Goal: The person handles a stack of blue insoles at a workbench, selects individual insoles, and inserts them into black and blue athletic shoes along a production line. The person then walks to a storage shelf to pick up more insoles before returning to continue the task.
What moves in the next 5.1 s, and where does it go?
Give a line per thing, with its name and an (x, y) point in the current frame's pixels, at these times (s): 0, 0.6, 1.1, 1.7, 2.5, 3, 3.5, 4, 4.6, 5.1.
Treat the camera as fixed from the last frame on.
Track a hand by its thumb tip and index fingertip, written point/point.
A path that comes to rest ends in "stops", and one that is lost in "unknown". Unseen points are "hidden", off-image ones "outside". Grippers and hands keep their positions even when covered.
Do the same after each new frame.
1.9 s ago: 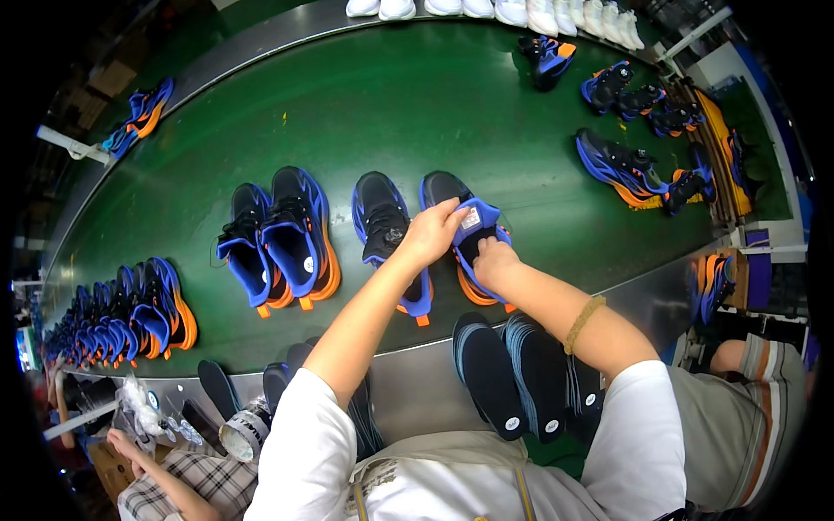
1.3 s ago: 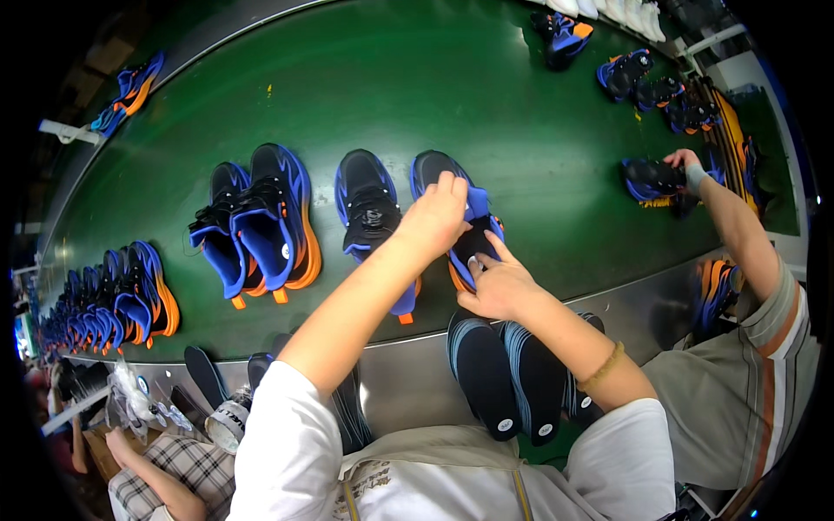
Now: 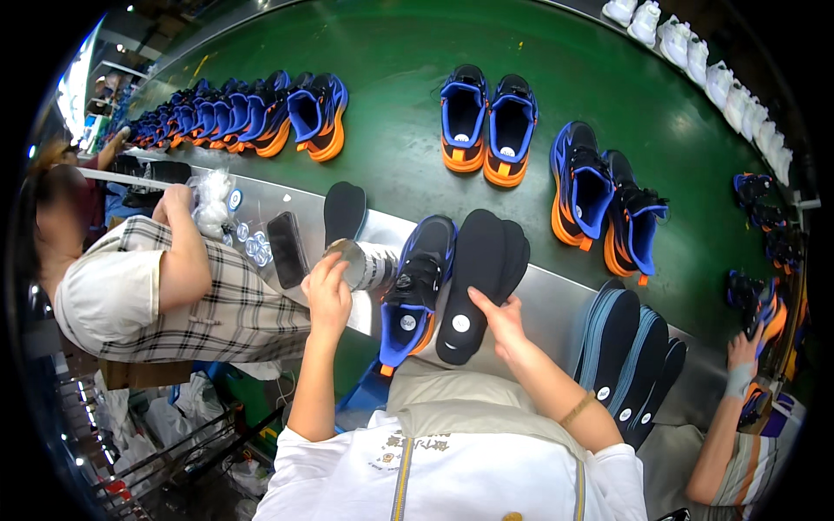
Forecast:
stack of black and blue insoles: (482, 280) (553, 342) (564, 344) (557, 336) (561, 328) (563, 317) (566, 317) (566, 317) (635, 324) (647, 343)
left hand: (337, 281)/(343, 264) (517, 424)/(539, 306) (564, 417)/(569, 337) (559, 365)/(563, 334) (532, 355)/(556, 337) (538, 338)/(559, 325) (542, 341)/(562, 329) (540, 356)/(556, 330) (607, 402)/(631, 357) (610, 419)/(637, 363)
right hand: (473, 289)/(493, 289) (546, 384)/(526, 320) (547, 379)/(519, 332) (543, 382)/(583, 333) (646, 389)/(672, 375) (644, 395)/(672, 381) (644, 398)/(670, 387) (671, 399)/(681, 393) (614, 404)/(650, 346) (616, 416)/(648, 352)

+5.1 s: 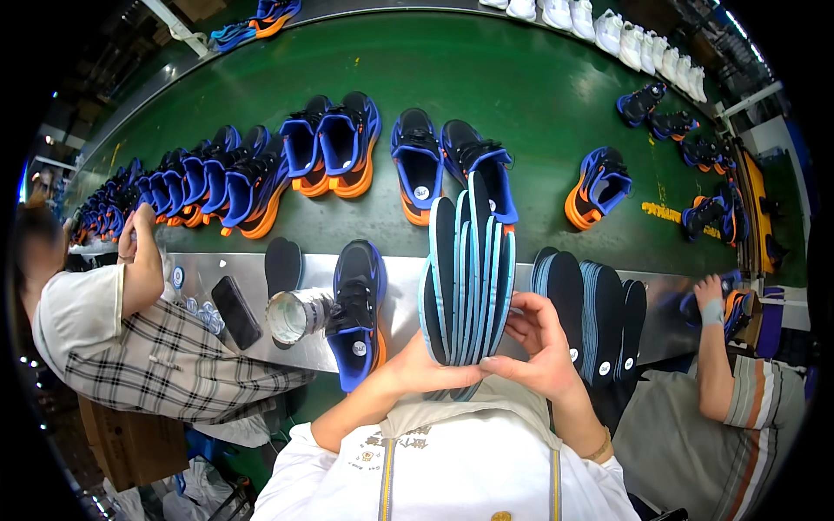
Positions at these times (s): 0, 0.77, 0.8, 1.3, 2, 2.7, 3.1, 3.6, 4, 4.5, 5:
stack of black and blue insoles: (467, 287) (436, 272) (436, 274) (453, 244) (390, 232) (426, 225) (451, 242) (460, 243) (477, 216) (466, 195) (482, 202)
black insole with white sticker: hidden hidden hidden hidden (521, 322) (554, 348) stops
black insole with white sticker: hidden hidden hidden hidden hidden (412, 267) (590, 308) (662, 240) (662, 240) hidden hidden
black insole with white sticker: hidden hidden hidden hidden hidden hidden hidden hidden (462, 193) (564, 275) hidden
left hand: (483, 373)/(494, 311) (460, 311)/(465, 291) (455, 305)/(465, 291) (473, 331)/(482, 269) (318, 269)/(407, 280) (370, 255)/(442, 243) (399, 243)/(479, 247) (400, 237)/(503, 256) (403, 221)/(504, 212) (394, 213)/(501, 192) (399, 212)/(513, 188)
right hand: (484, 369)/(507, 297) (619, 331)/(643, 313) (616, 336)/(639, 319) (465, 325)/(490, 257) (508, 300)/(524, 278) (468, 330)/(484, 291) (607, 304)/(613, 293) (518, 287)/(560, 228) (480, 313)/(515, 241) (589, 271)/(591, 251) (564, 254)/(582, 210)

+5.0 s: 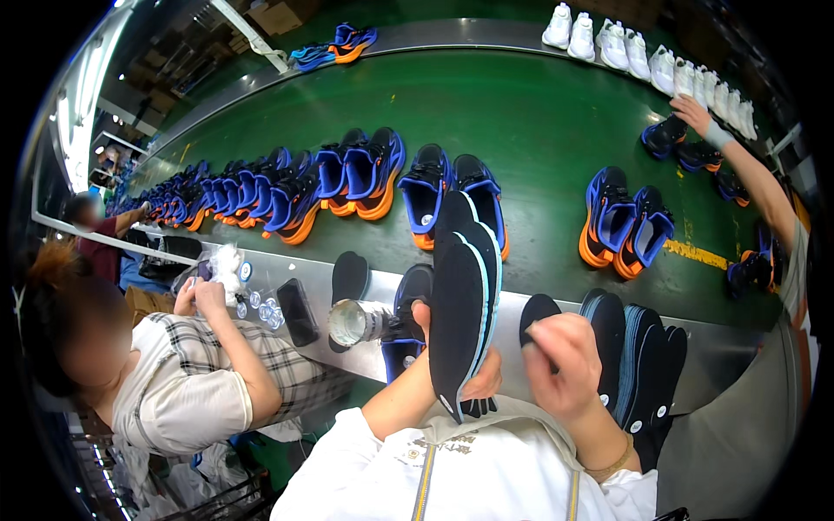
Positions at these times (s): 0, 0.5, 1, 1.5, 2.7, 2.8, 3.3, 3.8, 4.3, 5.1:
stack of black and blue insoles: (465, 302) (476, 305) (498, 302) (449, 295) (580, 326) (589, 329) (601, 331) (606, 342) (555, 331) (607, 337)
black insole with white sticker: hidden hidden (530, 310) (568, 313) (657, 337) (666, 345) (738, 345) (734, 356) (699, 358) (691, 360)
left hand: (407, 297)/(484, 302) (412, 295)/(494, 265) (491, 289)/(524, 288) (397, 291)/(478, 286) (516, 365)/(578, 367) (540, 374)/(586, 368) (594, 396)/(620, 374) (583, 352)/(618, 341) (541, 326)/(574, 334) (599, 364)/(627, 360)
right hand: (523, 348)/(535, 327) (485, 366)/(493, 331) (552, 302)/(563, 250) (581, 302)/(602, 264) (643, 331)/(655, 318) (647, 331)/(660, 319) (706, 328)/(713, 319) (689, 328)/(696, 317) (699, 328)/(696, 323) (642, 393)/(669, 379)

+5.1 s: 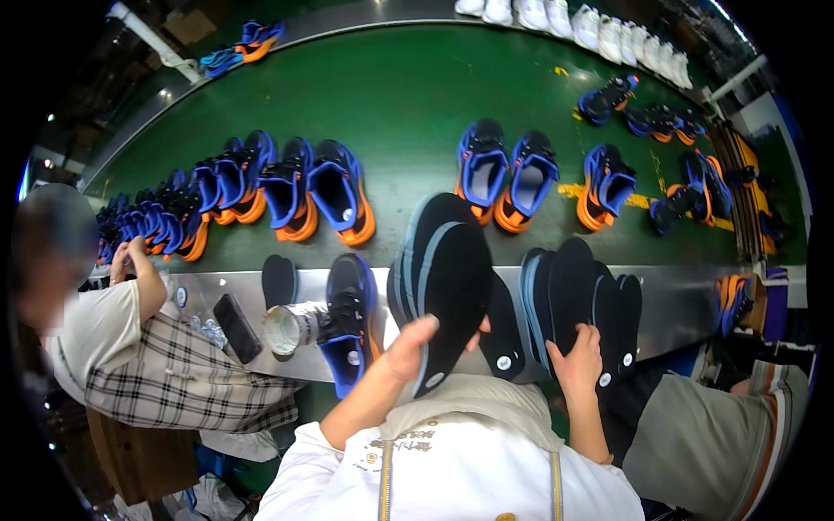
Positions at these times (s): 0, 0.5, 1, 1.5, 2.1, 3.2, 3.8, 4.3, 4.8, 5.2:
stack of black and blue insoles: (440, 289) (451, 295) (453, 296) (439, 289) (428, 271) (473, 264) (497, 242) (499, 240) (479, 253) (402, 225)
black insole with white sticker: hidden hidden hidden (453, 286) (551, 277) (581, 301) stops
black insole with white sticker: hidden hidden hidden hidden hidden hidden hidden hidden (510, 234) (646, 284)
left hand: (427, 320)/(483, 312) (461, 357)/(457, 283) (462, 358)/(459, 309) (425, 268)/(478, 269) (410, 247)/(463, 254) (500, 287)/(465, 242) (516, 224)/(506, 218) (473, 216)/(515, 233) (505, 259)/(504, 246) (430, 229)/(447, 208)
right hand: (552, 345)/(582, 325) (558, 339)/(584, 323) (556, 338)/(589, 313) (522, 339)/(553, 292) (569, 322)/(597, 296) (558, 338)/(592, 322) (507, 282)/(524, 232) (498, 296)/(534, 236) (512, 329)/(539, 268) (662, 277)/(660, 263)

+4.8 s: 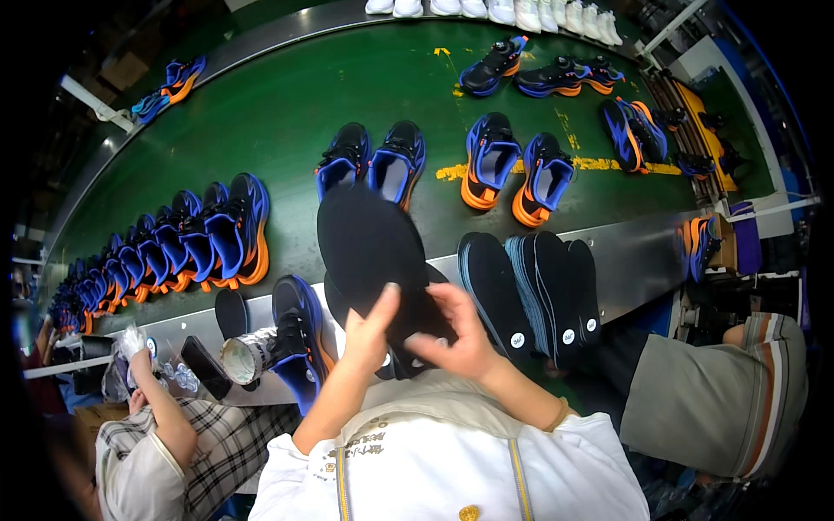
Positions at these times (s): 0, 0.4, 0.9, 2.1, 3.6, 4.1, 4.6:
stack of black and blue insoles: (378, 271) (301, 271) (421, 264) (593, 496) outside outside outside
black insole with white sticker: (387, 267) (553, 264) (443, 187) stops
left hand: (390, 287)/(393, 268) (316, 282)/(331, 252) (449, 350)/(462, 304) (595, 501)/(591, 505) (606, 506)/(602, 501) (605, 500)/(602, 496) (599, 495)/(595, 489)
right hand: (408, 346)/(425, 285) (569, 256)/(569, 238) (508, 352)/(531, 321) (589, 504)/(588, 506) outside outside outside

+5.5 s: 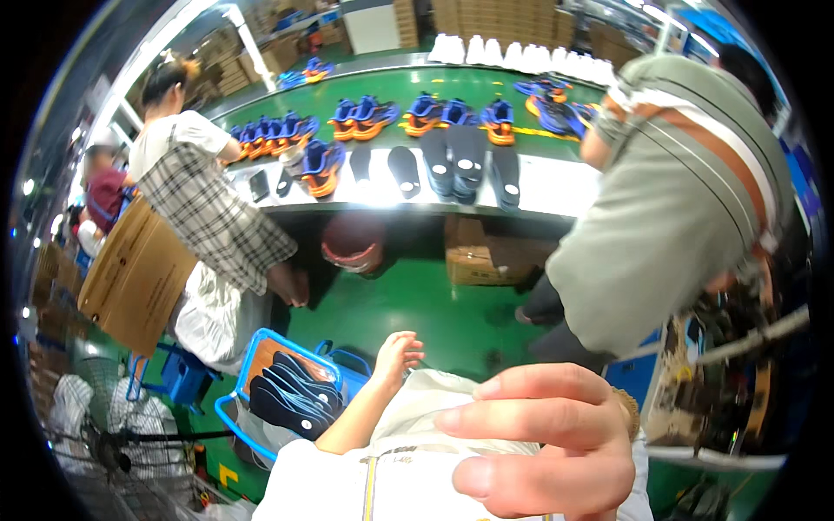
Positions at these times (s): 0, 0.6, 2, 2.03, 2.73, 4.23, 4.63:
black and blue athletic shoe with orange sole: (349, 120) (349, 120) (403, 112) (404, 114) (404, 119) (401, 130) (394, 138)
black insole with white sticker: (437, 160) (442, 142) (394, 93) (396, 95) (401, 107) (394, 100) (392, 114)
left hand: (412, 337)/(415, 334) (335, 182)/(333, 180) (405, 94)/(400, 104) (406, 95)/(400, 105) (401, 98)/(400, 106) (392, 103)/(390, 99) (382, 110)/(386, 103)
right hand: (465, 501)/outside (443, 168)/(453, 158) (407, 104)/(410, 105) (407, 107)/(410, 109) (407, 121)/(411, 123) (433, 112)/(439, 104) (494, 133)/(507, 130)

